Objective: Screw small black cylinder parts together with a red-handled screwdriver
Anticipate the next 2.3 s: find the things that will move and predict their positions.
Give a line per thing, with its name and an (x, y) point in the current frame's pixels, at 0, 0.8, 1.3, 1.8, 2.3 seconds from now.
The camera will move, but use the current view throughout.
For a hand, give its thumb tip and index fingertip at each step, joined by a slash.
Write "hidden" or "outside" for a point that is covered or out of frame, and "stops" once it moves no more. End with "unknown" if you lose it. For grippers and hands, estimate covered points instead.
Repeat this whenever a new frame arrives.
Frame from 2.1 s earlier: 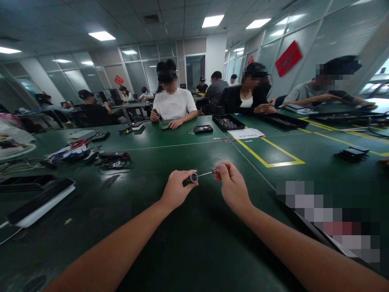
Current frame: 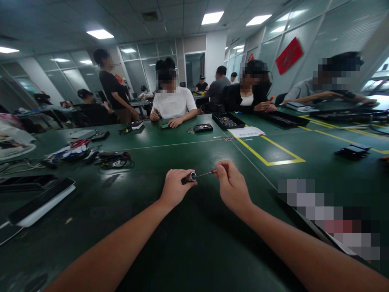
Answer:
small black cylinder with silver rim: (190, 177) (190, 177) (182, 168) (193, 174) hidden
left hand: (195, 183)/(195, 172) (195, 183)/(194, 172) (185, 168)/(186, 163) (200, 180)/(198, 176) (196, 182)/(193, 180)

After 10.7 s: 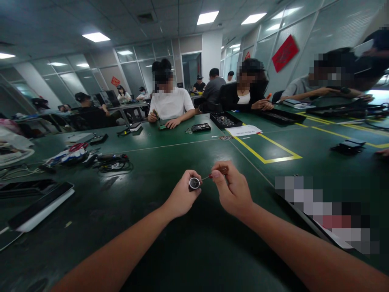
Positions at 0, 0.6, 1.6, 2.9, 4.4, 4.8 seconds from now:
red-handled screwdriver: (212, 175) (209, 178) (203, 183) (208, 180) (213, 171) (210, 171)
left hand: (200, 191)/(200, 180) (202, 186)/(202, 176) (192, 187)/(198, 185) (199, 191)/(198, 183) (201, 189)/(201, 180) (199, 187)/(199, 177)
right hand: (214, 171)/(212, 173) (212, 176)/(209, 177) (205, 180)/(202, 178) (208, 173)/(209, 176) (219, 159)/(216, 167) (214, 163)/(212, 166)

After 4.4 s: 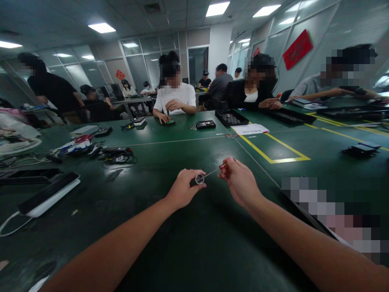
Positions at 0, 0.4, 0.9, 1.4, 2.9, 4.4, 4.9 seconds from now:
red-handled screwdriver: (219, 168) (216, 167) (213, 170) (211, 175) (215, 168) (212, 172) (211, 173)
left hand: (205, 185)/(206, 176) (204, 183)/(203, 173) (203, 183)/(203, 173) (203, 182)/(202, 173) (201, 181)/(201, 171) stops
right hand: (226, 156)/(222, 164) (221, 160)/(218, 163) (218, 165)/(215, 166) (214, 172)/(210, 176) (221, 160)/(218, 163) (217, 166)/(216, 167) (215, 166)/(212, 167)

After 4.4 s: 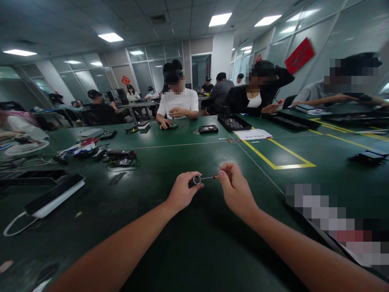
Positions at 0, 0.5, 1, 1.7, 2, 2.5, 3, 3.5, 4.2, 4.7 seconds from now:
right hand: (220, 171)/(219, 172) (218, 171)/(215, 172) (214, 176)/(211, 178) (225, 164)/(222, 170) (221, 169)/(218, 175) (215, 175)/(213, 176) (221, 171)/(218, 174) (220, 173)/(218, 175) stops

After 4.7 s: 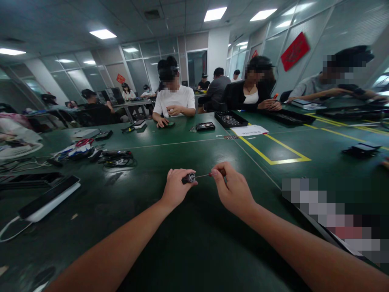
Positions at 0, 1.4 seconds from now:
small black cylinder with silver rim: (189, 178) (203, 172)
left hand: (196, 182)/(195, 173) (209, 176)/(204, 175)
right hand: (214, 170)/(213, 173) (224, 177)/(219, 174)

